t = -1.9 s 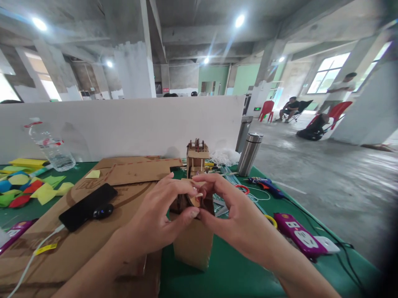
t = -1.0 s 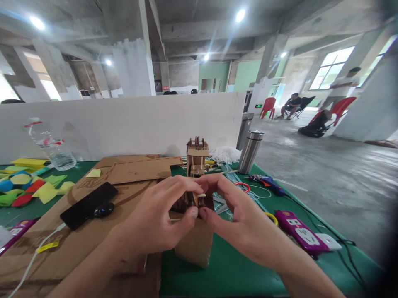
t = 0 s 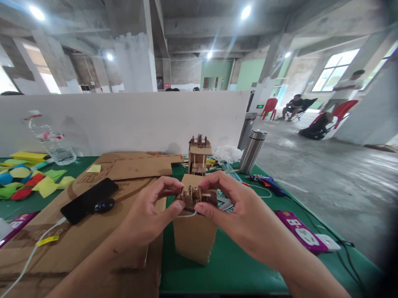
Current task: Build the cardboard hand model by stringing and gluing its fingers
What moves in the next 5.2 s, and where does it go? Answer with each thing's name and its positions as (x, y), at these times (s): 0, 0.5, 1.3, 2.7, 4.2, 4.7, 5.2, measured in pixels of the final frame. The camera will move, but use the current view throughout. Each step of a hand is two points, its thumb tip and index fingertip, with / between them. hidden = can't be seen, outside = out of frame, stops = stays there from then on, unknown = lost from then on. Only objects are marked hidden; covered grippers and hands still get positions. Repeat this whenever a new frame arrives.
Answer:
short wooden axle stick: (197, 195) (195, 194) (202, 196) (201, 201) stops
small cardboard pulley piece: (196, 195) (193, 194) (195, 196) (193, 200) (201, 199) stops
left hand: (181, 200)/(182, 189) (182, 200)/(182, 189) (192, 202)/(200, 192) (191, 207)/(204, 199) (204, 210)/(204, 192) (185, 206)/(190, 195) (188, 206)/(195, 194)
right hand: (199, 201)/(199, 195) (194, 203)/(192, 194) (205, 203)/(203, 196) (207, 206)/(209, 201) (211, 208)/(216, 203) stops

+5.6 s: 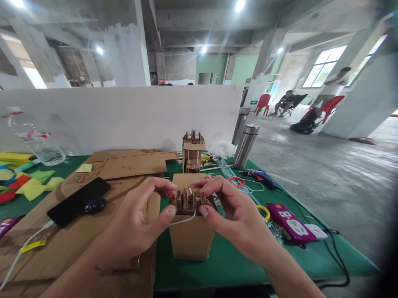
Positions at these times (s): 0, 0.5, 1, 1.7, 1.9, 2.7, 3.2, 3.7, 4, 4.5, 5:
brown cardboard box with white string: (192, 222) (191, 221) (192, 222) (191, 221) (191, 221) (193, 220) (202, 218) (204, 220) stops
small cardboard pulley piece: (192, 198) (191, 197) (191, 199) (191, 200) (190, 200) (191, 198) (190, 186) stops
left hand: (170, 206)/(174, 192) (172, 192)/(172, 199) (180, 193)/(171, 203) (180, 195)/(176, 197) (180, 195)/(175, 197) (177, 191)/(170, 198) (187, 185)/(182, 178) (185, 186)/(190, 175) (185, 188)/(190, 176) stops
right hand: (201, 208)/(206, 200) (201, 207)/(206, 199) (199, 208)/(206, 202) (199, 207)/(207, 203) (199, 208)/(207, 204) (203, 206)/(212, 200) (202, 209)/(203, 203) (199, 196)/(194, 200) (198, 198)/(195, 204) (198, 197)/(195, 206) (197, 198)/(200, 205)

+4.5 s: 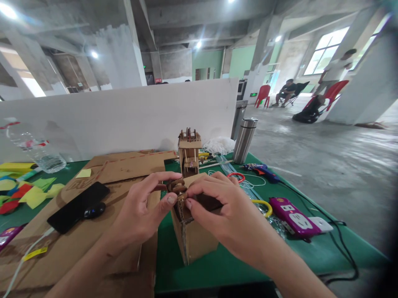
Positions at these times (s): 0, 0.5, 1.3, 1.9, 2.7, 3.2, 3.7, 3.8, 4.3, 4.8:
left hand: (176, 194)/(181, 178) (177, 192)/(182, 176) (177, 193)/(181, 176) (179, 193)/(181, 178) (175, 195)/(189, 178) (176, 195)/(189, 181) (176, 196)/(188, 183) (176, 197)/(187, 183) (179, 197)/(190, 181) (179, 195)/(180, 173)
right hand: (189, 198)/(186, 207) (189, 199)/(191, 206) (185, 200)/(186, 206) (185, 200)/(186, 206) (185, 198)/(187, 204) (185, 199)/(186, 207) (189, 200)/(191, 208) (188, 201)/(190, 209) (189, 201)/(191, 206) (191, 188)/(192, 200)

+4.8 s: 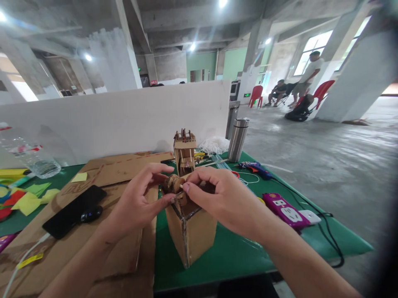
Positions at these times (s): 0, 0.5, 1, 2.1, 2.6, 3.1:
brown cardboard box with white string: (190, 224) (189, 226) (186, 223) (171, 208) stops
scissors with red and yellow handles: (237, 184) (237, 184) (237, 184) (227, 192) stops
short wooden axle stick: (182, 186) (185, 190) (197, 184) (204, 213) stops
small cardboard pulley piece: (177, 185) (177, 187) (189, 179) (209, 193) stops
left hand: (174, 193)/(174, 172) (172, 197)/(171, 180) (163, 185)/(167, 178) (145, 188)/(151, 191) (150, 193)/(152, 190) (147, 190)/(152, 189)
right hand: (185, 186)/(187, 197) (188, 191)/(196, 203) (202, 181)/(205, 198) (233, 187)/(228, 185) (246, 181)/(239, 181) (235, 185)/(229, 184)

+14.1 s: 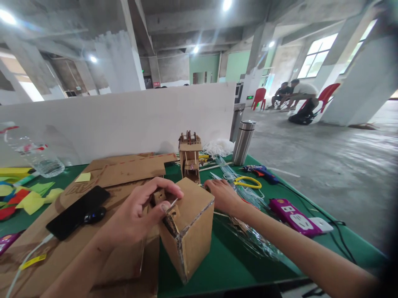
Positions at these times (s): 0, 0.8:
brown cardboard box with white string: (186, 229) (179, 237)
left hand: (169, 200)/(178, 194) (164, 214)/(170, 196)
right hand: (207, 193)/(206, 190) (181, 202)/(165, 206)

